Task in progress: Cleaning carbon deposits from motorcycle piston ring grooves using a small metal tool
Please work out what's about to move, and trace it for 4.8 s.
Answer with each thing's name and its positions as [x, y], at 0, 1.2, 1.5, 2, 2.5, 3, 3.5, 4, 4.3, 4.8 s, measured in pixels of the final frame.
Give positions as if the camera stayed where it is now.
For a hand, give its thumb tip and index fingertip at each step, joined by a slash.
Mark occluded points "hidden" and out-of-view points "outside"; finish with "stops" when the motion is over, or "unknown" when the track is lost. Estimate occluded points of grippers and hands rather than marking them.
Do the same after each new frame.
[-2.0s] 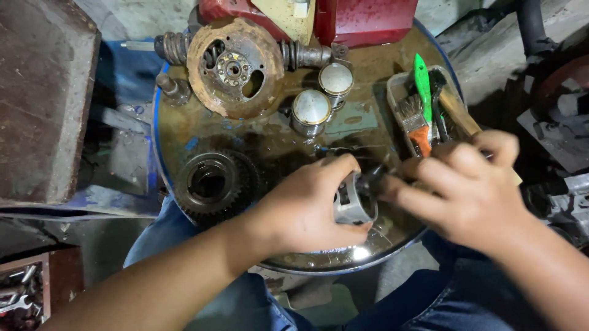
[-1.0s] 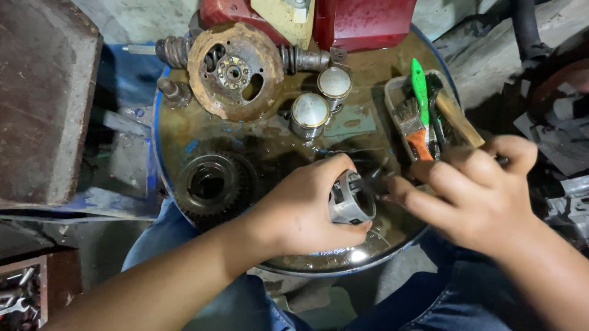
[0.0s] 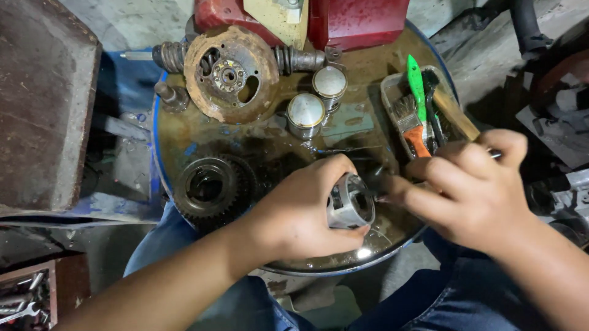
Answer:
silver metal piston: [346, 202] [312, 190] [315, 189] [320, 188] [319, 173] [323, 167] [329, 173] [334, 179] [334, 181] [333, 188]
small black wire brush: [391, 180] [422, 109] [422, 109] [420, 108] [433, 104] [381, 164] [367, 177] [363, 171] [352, 174] [350, 179]
left hand: [362, 232]/[351, 195] [317, 210]/[331, 167] [321, 208]/[335, 167] [320, 209]/[340, 164] [317, 196]/[339, 154] [326, 184]/[343, 144] [332, 192]/[349, 146] [343, 197]/[353, 149] [343, 200]/[348, 158] [337, 212]/[339, 171]
right hand: [394, 184]/[398, 184] [439, 106]/[421, 90] [441, 106]/[419, 89] [434, 103]/[418, 88] [440, 109]/[434, 102] [401, 173]/[400, 164] [375, 184]/[384, 176] [370, 177]/[377, 164] [356, 183]/[364, 179] [355, 188]/[359, 183]

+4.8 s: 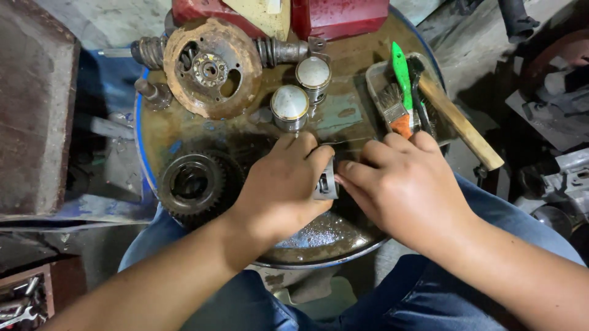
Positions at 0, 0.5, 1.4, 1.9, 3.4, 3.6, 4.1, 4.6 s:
silver metal piston: [321, 179] [317, 176] [300, 127] [293, 114] [296, 119] [296, 121] [296, 121] [302, 129]
small black wire brush: [336, 169] [337, 162] [378, 138] [375, 140] stops
left hand: [326, 203]/[326, 162] [317, 197]/[320, 158] [306, 143]/[325, 110] [288, 132]/[322, 105] [308, 123]/[330, 118] [311, 128]/[332, 120] [313, 126]/[333, 121] [313, 132]/[339, 129]
right hand: [341, 177]/[345, 172] [342, 173]/[356, 168] [392, 151]/[394, 131] [387, 153]/[390, 136] [385, 154]/[389, 136] [384, 156]/[388, 136] [383, 156]/[388, 136] [385, 150]/[384, 135]

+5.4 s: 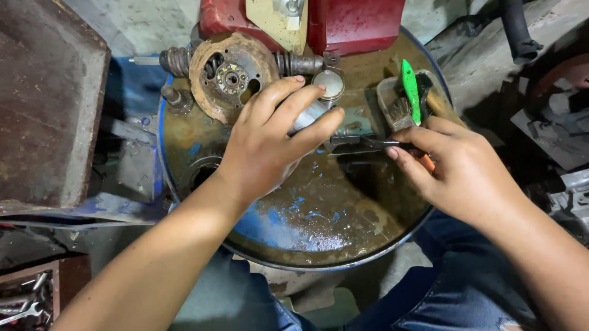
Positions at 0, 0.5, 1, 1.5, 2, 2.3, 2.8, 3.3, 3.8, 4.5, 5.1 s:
silver metal piston: [308, 117] [309, 115] [311, 121] [312, 124] [318, 133] [325, 139] [326, 148] [328, 151] [328, 154] [330, 165] [331, 171]
small black wire brush: [379, 143] [381, 141] [379, 144] [379, 145] [391, 141] [376, 149] [369, 156] [371, 151] [368, 152] [363, 157] [361, 164]
left hand: [304, 120]/[336, 115] [315, 125]/[338, 111] [300, 136]/[339, 110] [296, 133]/[339, 110] [292, 139]/[339, 99] [307, 162]/[343, 106] [319, 171]/[338, 125] [336, 176]/[336, 120] [334, 180]/[339, 130] [329, 191]/[339, 145] [328, 195]/[340, 147]
right hand: [393, 156]/[393, 146] [396, 152]/[394, 140] [392, 155]/[391, 143] [391, 156]/[389, 143] [408, 151]/[408, 143] [392, 156]/[378, 139] [383, 165]/[372, 147] [384, 162]/[371, 135] [379, 162]/[369, 140] [375, 168]/[377, 158] [372, 173]/[374, 167]

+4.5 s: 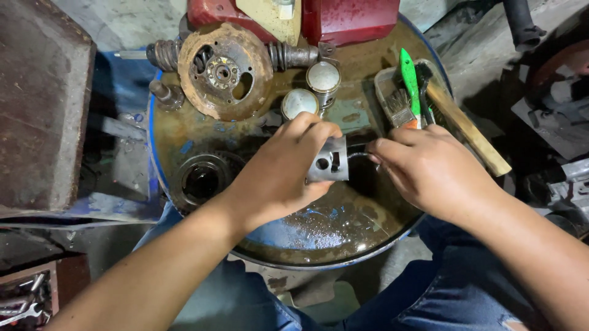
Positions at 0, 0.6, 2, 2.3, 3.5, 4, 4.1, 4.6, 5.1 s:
silver metal piston: [327, 161] [328, 168] [331, 168] [328, 166] [329, 175] stops
small black wire brush: [362, 152] [359, 159] [358, 164] [359, 169] [362, 166] [361, 164] [357, 166] [358, 168] [363, 166]
left hand: [327, 188]/[336, 141] [325, 191]/[337, 142] [343, 197]/[342, 142] [336, 192]/[338, 142] [334, 203]/[343, 152] [336, 199]/[345, 148] [337, 202]/[345, 151] [336, 203]/[343, 150] [339, 208]/[344, 151]
right hand: [374, 163]/[375, 153] [370, 168]/[373, 162] [368, 173]/[363, 156] [369, 178]/[360, 155] [375, 178]/[366, 160] [371, 170]/[368, 157] [364, 172]/[361, 160] [366, 172]/[368, 163] [372, 170]/[383, 165]

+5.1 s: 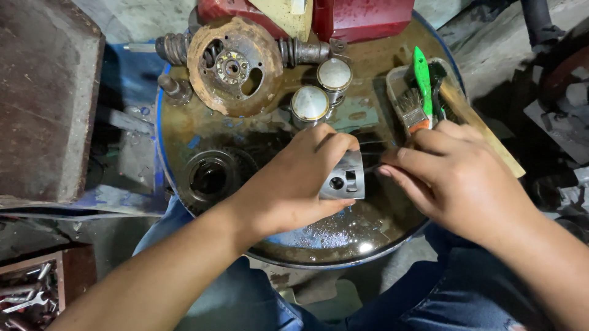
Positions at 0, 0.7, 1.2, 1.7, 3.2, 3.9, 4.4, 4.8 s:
left hand: [348, 209]/[355, 152] [344, 202]/[352, 155] [339, 198]/[349, 152] [337, 200]/[349, 150] [339, 193]/[351, 147] [338, 192]/[351, 147] [339, 191]/[348, 144] [348, 202]/[358, 148]
right hand: [383, 172]/[395, 166] [390, 171]/[407, 165] [386, 174]/[403, 165] [384, 178]/[403, 172] [379, 175]/[392, 169] [390, 173]/[402, 164] [391, 171]/[404, 163] [380, 175]/[396, 170]

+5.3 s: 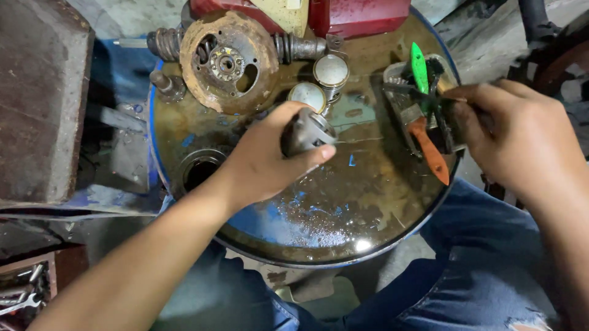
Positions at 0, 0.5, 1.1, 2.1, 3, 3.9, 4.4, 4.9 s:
silver metal piston: [307, 134] [289, 128] [284, 131] [297, 127] [301, 132] [317, 137] [312, 129] [303, 131]
small black wire brush: [436, 98] [429, 97] [429, 95] [399, 113] [370, 141] [364, 154] [365, 151] [359, 150]
left hand: [331, 152]/[316, 126] [288, 101]/[307, 115] [310, 126]/[306, 119] [316, 146]/[309, 108] [319, 122]/[303, 113] [336, 160]/[317, 113] [337, 144]/[314, 101] [320, 127]/[307, 116]
right hand: [460, 108]/[451, 92] [452, 102]/[424, 82] [445, 99]/[429, 81] [424, 125]/[417, 112] [387, 156]/[388, 139] [381, 158]/[369, 162] [375, 166]/[380, 157] [368, 159]/[383, 161]

